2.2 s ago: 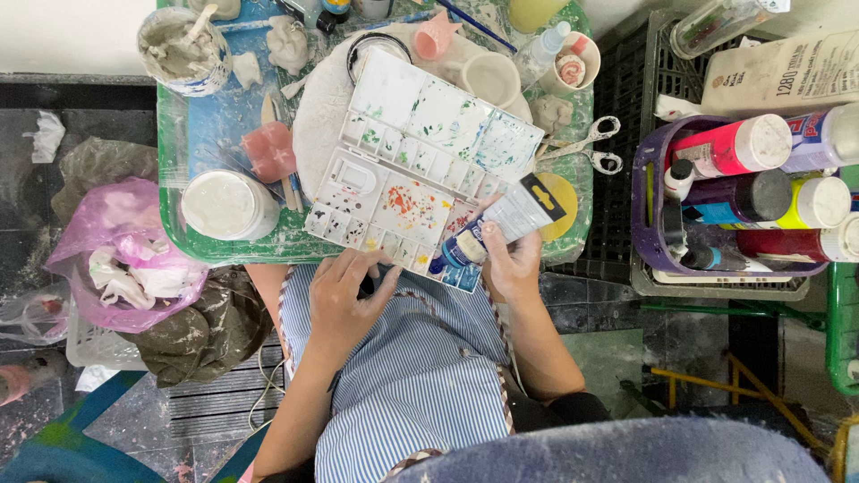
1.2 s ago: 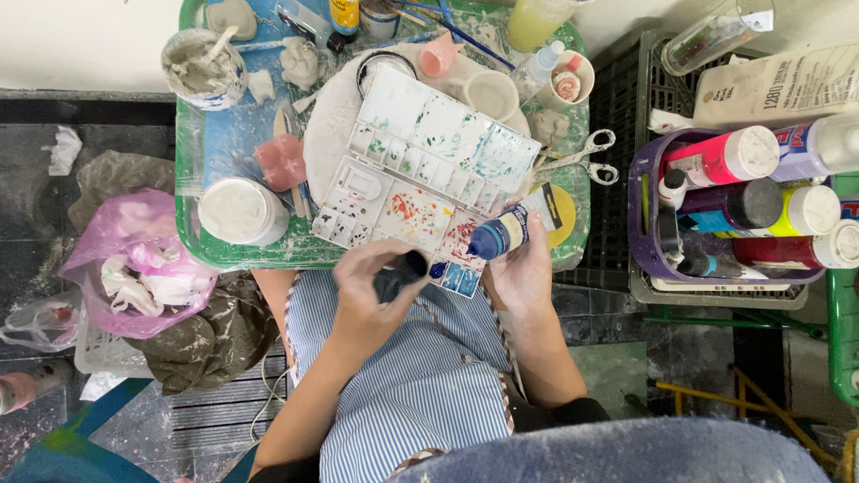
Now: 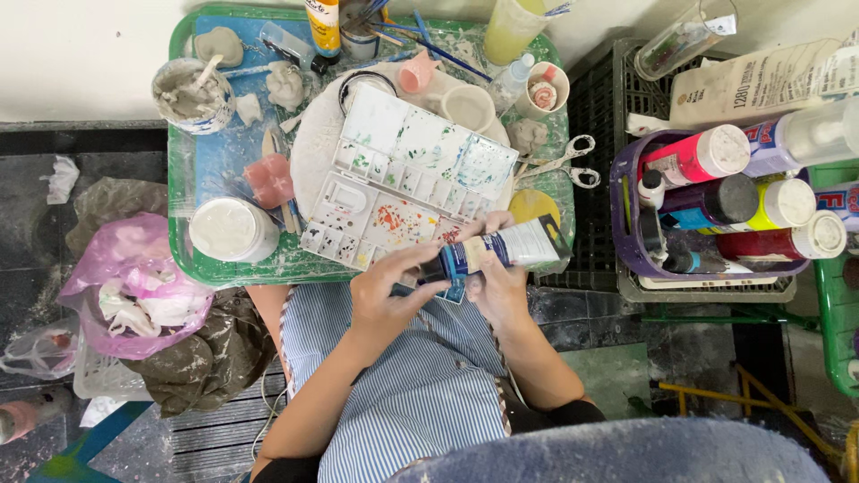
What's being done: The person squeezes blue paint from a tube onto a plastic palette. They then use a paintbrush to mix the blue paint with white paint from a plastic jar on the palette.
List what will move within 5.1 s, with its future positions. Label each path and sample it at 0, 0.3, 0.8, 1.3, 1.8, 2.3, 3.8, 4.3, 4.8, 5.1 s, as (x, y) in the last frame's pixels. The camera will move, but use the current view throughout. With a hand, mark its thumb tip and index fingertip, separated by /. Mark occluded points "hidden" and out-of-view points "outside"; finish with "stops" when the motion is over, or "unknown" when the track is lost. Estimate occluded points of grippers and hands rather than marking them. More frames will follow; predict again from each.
blue paint tube: (503, 250) (520, 250) (521, 249) (543, 246) (620, 281) (758, 290) (709, 228) stops
black tube cap: (432, 270) (442, 267) (457, 262) (478, 255) (606, 263) (720, 270) hidden hidden hidden hidden
plastic jar of white paint: (231, 231) (231, 231) (231, 231) (231, 231) (231, 231) (231, 231) (231, 231) (200, 245) (208, 246) (213, 243)
left hand: (444, 285)/(430, 249) (460, 287)/(465, 260) (455, 297)/(437, 232) (482, 274)/(481, 238) (569, 295)/(588, 268) (719, 292)/(734, 252) (284, 250)/(181, 215) (237, 245)/(142, 240) (246, 244)/(154, 229) (247, 242)/(155, 229)
right hand: (488, 248)/(492, 229) (519, 260)/(505, 234) (529, 251)/(512, 231) (532, 243)/(529, 228) (623, 264)/(616, 261) (777, 272)/(765, 271) (461, 203)/(464, 184) (532, 147)/(547, 133) (255, 194)/(247, 167) (275, 159)/(267, 148)

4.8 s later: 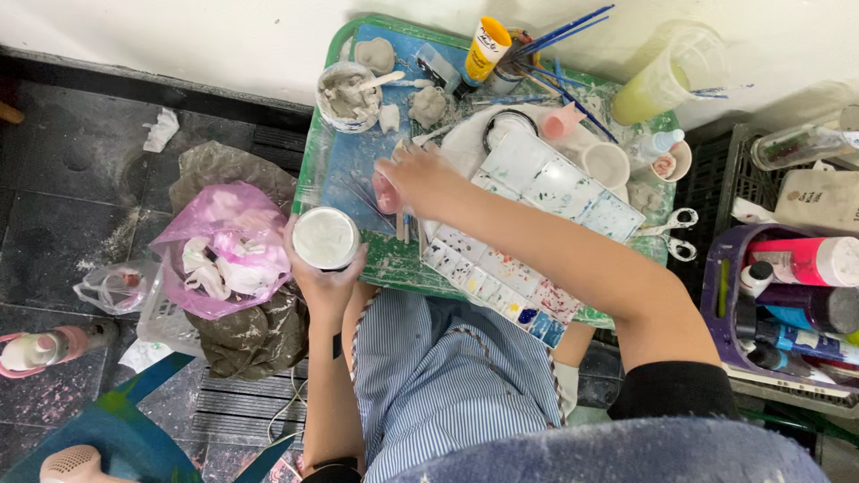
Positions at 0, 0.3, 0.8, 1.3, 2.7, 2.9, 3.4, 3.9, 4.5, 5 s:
white folding plastic palette: (532, 239) (532, 239) (532, 239) (532, 239) (532, 239) (532, 239) (532, 239) (532, 239) (532, 239) (522, 279)
plastic jar of white paint: (325, 240) (327, 238) (328, 240) (329, 239) (327, 239) (326, 240) (327, 240) (324, 240) (355, 244) (355, 244)
blue sculpting tool with white tips: hidden hidden (405, 191) (405, 191) (423, 114) (417, 119) (426, 135) (404, 149) stops
left hand: (364, 249)/(294, 217) (364, 247)/(293, 217) (364, 247)/(296, 219) (365, 245)/(297, 217) (364, 247)/(297, 219) (364, 247)/(297, 219) (366, 248)/(298, 219) (365, 249)/(297, 219) (365, 265)/(285, 228) (477, 290)/(479, 270)
right hand: (385, 204)/(384, 179) (402, 174)/(398, 162) (415, 114)/(412, 114) (418, 141)/(417, 136) (429, 64)/(429, 59) (432, 56)/(430, 57) (442, 93)/(441, 82) (530, 83)/(537, 80) (646, 251)/(654, 234) (626, 311)/(622, 301)

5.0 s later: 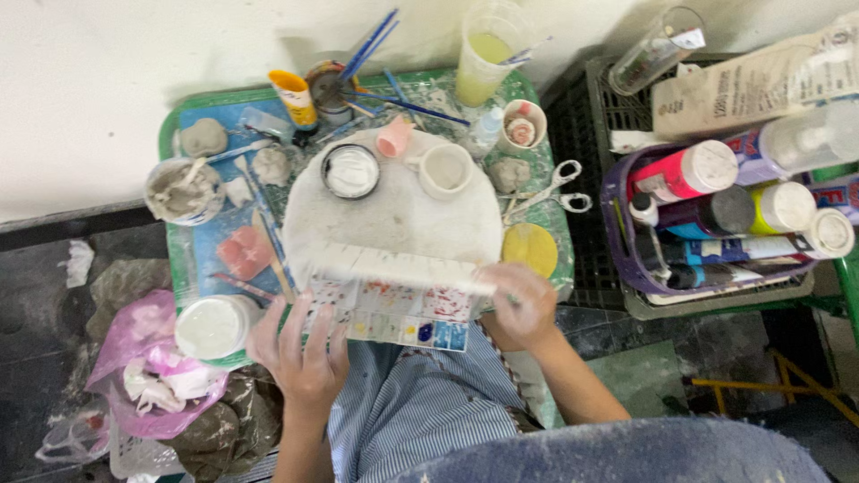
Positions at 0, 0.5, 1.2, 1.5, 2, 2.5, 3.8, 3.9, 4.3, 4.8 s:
white folding plastic palette: (392, 288) (396, 282) (397, 263) (403, 257) (388, 240) stops
dark blue paintbrush: (423, 109) (423, 109) (423, 109) (423, 109) (423, 109) (376, 95) hidden hidden hidden hidden
thin wooden stick: (511, 207) (511, 207) (511, 207) (513, 239) (512, 228) stops
left hand: (341, 321)/(329, 304) (345, 281)/(354, 266) (321, 249)/(331, 240) (341, 235)/(343, 215) (328, 229)/(314, 195) (269, 245)/(253, 214) (250, 252)/(245, 233) (222, 245)/(218, 227) (276, 213)/(285, 208) (299, 206)/(304, 198)
right hand: (496, 279)/(487, 272) (545, 246)/(543, 233) (517, 256)/(523, 245) (524, 252)/(531, 243) (457, 92)/(452, 80) (397, 113)/(389, 114) (373, 119)/(366, 120) (369, 131)/(374, 132) (395, 116)/(385, 117) (397, 110)/(392, 109)

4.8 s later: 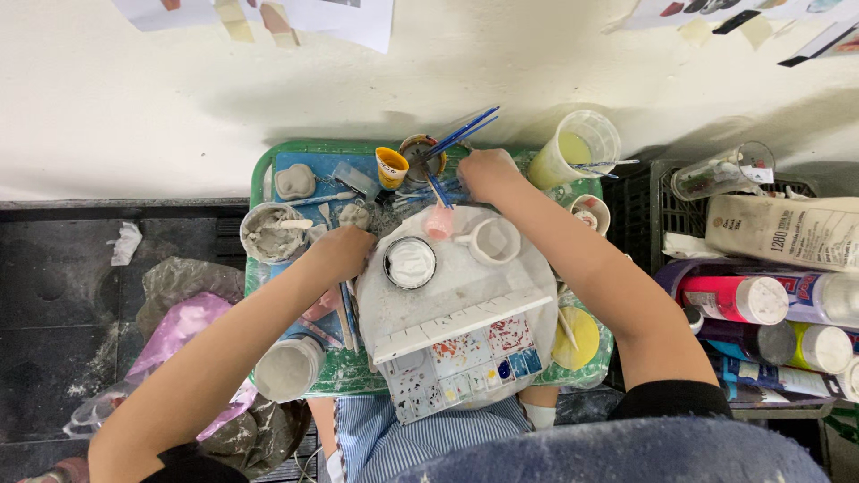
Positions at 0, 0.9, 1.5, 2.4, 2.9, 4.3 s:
blue sculpting tool with white tips: hidden (460, 186) (489, 179) (556, 165) (530, 144) (355, 191)
blue sculpting tool with white tips: (413, 197) (413, 197) (413, 197) (413, 197) (424, 187) (313, 271)
left hand: (360, 259)/(365, 251) (361, 226)/(360, 224) (346, 244)/(354, 231) (375, 219)/(380, 216) (396, 197)/(394, 193) (311, 312)/(295, 305)
right hand: (474, 188)/(469, 185) (490, 189)/(480, 181) (535, 182)/(534, 182) (550, 214)/(561, 193) (531, 197)/(541, 178) (354, 241)/(351, 225)

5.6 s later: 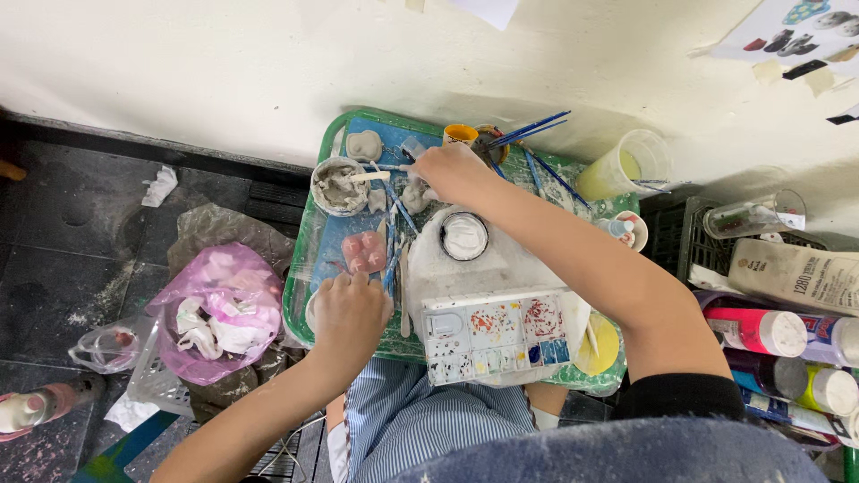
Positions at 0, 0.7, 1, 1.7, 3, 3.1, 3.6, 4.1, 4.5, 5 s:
blue sculpting tool with white tips: (392, 267) (386, 272) (388, 270) (387, 271) (408, 243) (404, 243) (398, 254) (393, 253) (391, 255) (521, 386)
lumpy gray clay figure: (416, 196) (416, 196) (416, 200) (424, 152) (560, 172) (547, 171) (517, 164) (515, 158) (522, 165) (522, 165)
left hand: (384, 296)/(369, 301) (379, 302)/(363, 307) (380, 297)/(365, 306) (380, 295)/(363, 305) (379, 286)/(367, 286) (374, 290)/(362, 289) (372, 299)/(362, 296) (368, 299)/(357, 298) (364, 309)/(353, 307) (482, 406)/(472, 399)
right hand: (430, 198)/(423, 180) (437, 205)/(418, 172) (432, 221)/(414, 182) (429, 180)/(417, 141) (561, 192)/(567, 164) (553, 191)/(557, 168) (522, 172)/(527, 159) (518, 174)/(528, 149) (561, 185)/(569, 158) (565, 374)/(559, 352)

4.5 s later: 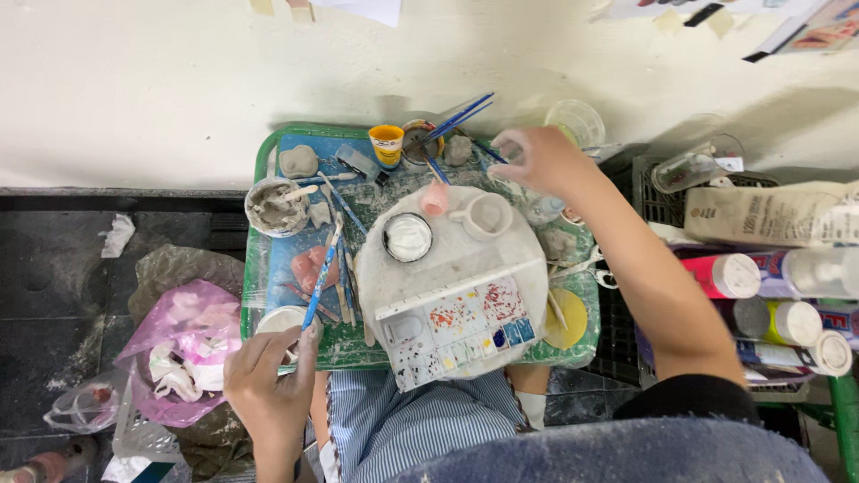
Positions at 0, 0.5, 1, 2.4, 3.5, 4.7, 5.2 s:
plastic jar of white paint: (282, 331) (282, 331) (282, 331) (374, 428) (384, 424) (380, 418) (379, 418)
blue sculpting tool with white tips: (321, 279) (471, 377) (514, 404) (502, 438) (475, 414) (525, 374) (525, 369)
left hand: (310, 336)/(297, 336) (443, 410)/(430, 405) (495, 454)/(482, 430) (375, 422)/(351, 399) (386, 418)/(361, 395) (385, 416)/(354, 387) (384, 415)/(353, 388)
right hand: (494, 174)/(498, 145) (523, 361)/(514, 341) (504, 395)/(513, 373) (508, 441)/(504, 431) (489, 413)/(489, 407) (542, 381)/(542, 380) (549, 381)/(548, 380)

